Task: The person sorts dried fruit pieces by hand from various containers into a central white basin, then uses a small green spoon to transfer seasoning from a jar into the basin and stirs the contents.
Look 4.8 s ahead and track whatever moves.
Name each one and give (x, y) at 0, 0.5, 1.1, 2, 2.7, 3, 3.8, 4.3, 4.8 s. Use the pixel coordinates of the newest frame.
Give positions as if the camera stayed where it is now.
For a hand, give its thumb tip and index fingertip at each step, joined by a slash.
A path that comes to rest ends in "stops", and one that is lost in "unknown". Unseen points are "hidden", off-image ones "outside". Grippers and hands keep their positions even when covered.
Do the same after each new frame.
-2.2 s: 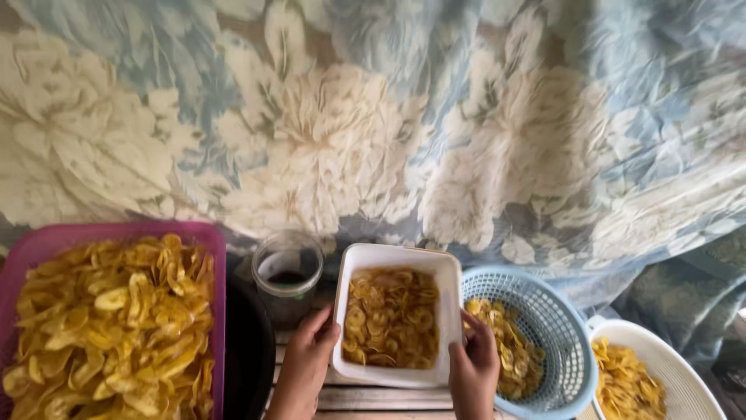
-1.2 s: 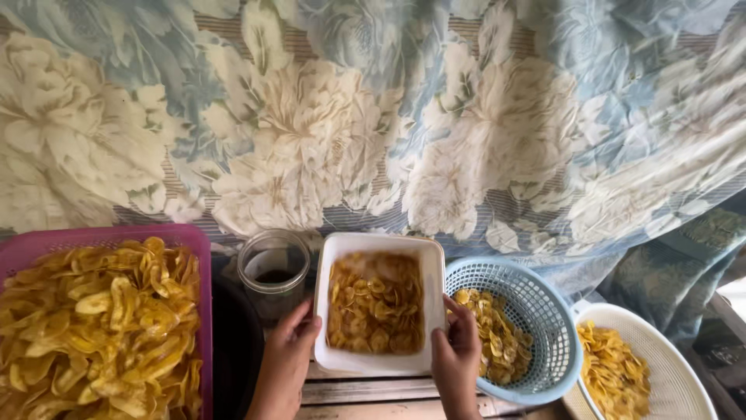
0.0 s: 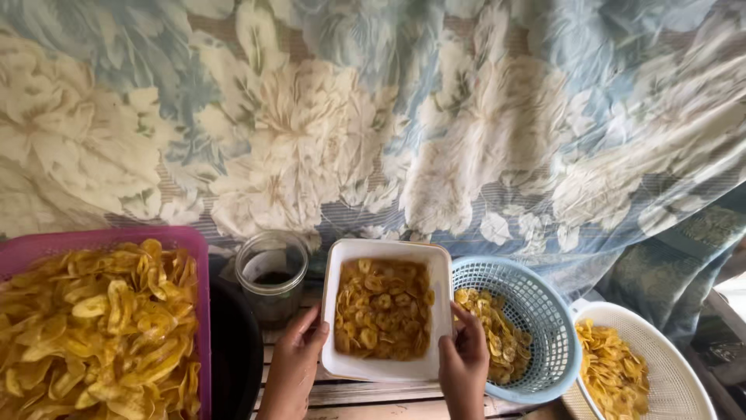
white square plastic basin: (387, 309) (387, 313) (379, 316) (387, 299) (523, 278) (569, 271) (561, 279) (569, 284) (580, 287)
batch of glazed brown banana chips: (384, 308) (385, 311) (377, 318) (386, 308) (509, 285) (559, 273) (487, 335) stops
left hand: (329, 313)/(325, 298) (329, 319)/(326, 304) (330, 336)/(329, 321) (338, 318)/(330, 300) (445, 297)/(432, 271) (438, 331)/(421, 311) (446, 338)/(437, 316) stops
right hand: (440, 326)/(447, 294) (438, 329)/(445, 297) (442, 348)/(444, 318) (444, 317)/(448, 286) (594, 299)/(609, 267) (592, 307)/(593, 277) (589, 330)/(571, 316) (605, 329)/(584, 312) (624, 336)/(605, 311)

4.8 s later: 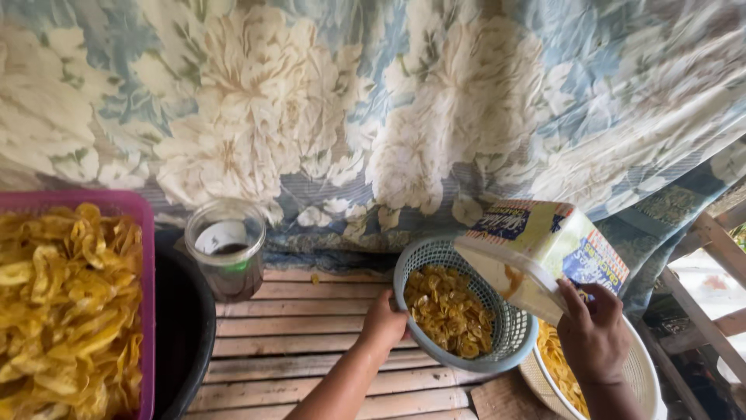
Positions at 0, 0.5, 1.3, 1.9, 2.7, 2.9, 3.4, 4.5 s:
white square plastic basin: (540, 259) (527, 250) (547, 254) (377, 267) (341, 297) (344, 292) (348, 292) (350, 290)
handful of yellow banana chips: hidden hidden hidden hidden hidden (556, 319) (557, 321) (596, 341)
left hand: (407, 310)/(402, 289) (407, 308)/(404, 288) (412, 313)/(401, 290) (324, 266)/(315, 237) (293, 292)/(282, 273) (295, 287)/(286, 266) (300, 286)/(290, 267) (301, 287)/(291, 267)
right hand: (577, 305)/(561, 281) (553, 294)/(536, 275) (591, 303)/(618, 268) (454, 277)/(457, 257) (540, 317)/(576, 313) (539, 322)/(572, 316) (532, 327)/(563, 314) (596, 327)/(595, 322)

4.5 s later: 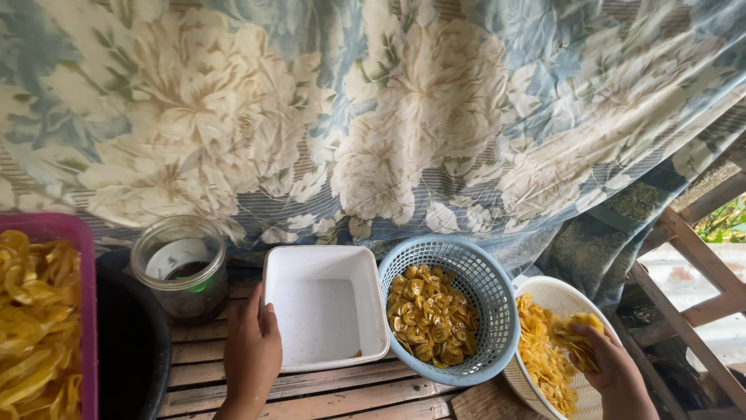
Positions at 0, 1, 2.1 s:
handful of yellow banana chips: (579, 338) (308, 305) (311, 322)
right hand: (579, 324)/(578, 318) (300, 296)/(306, 272) (518, 352)/(541, 339)

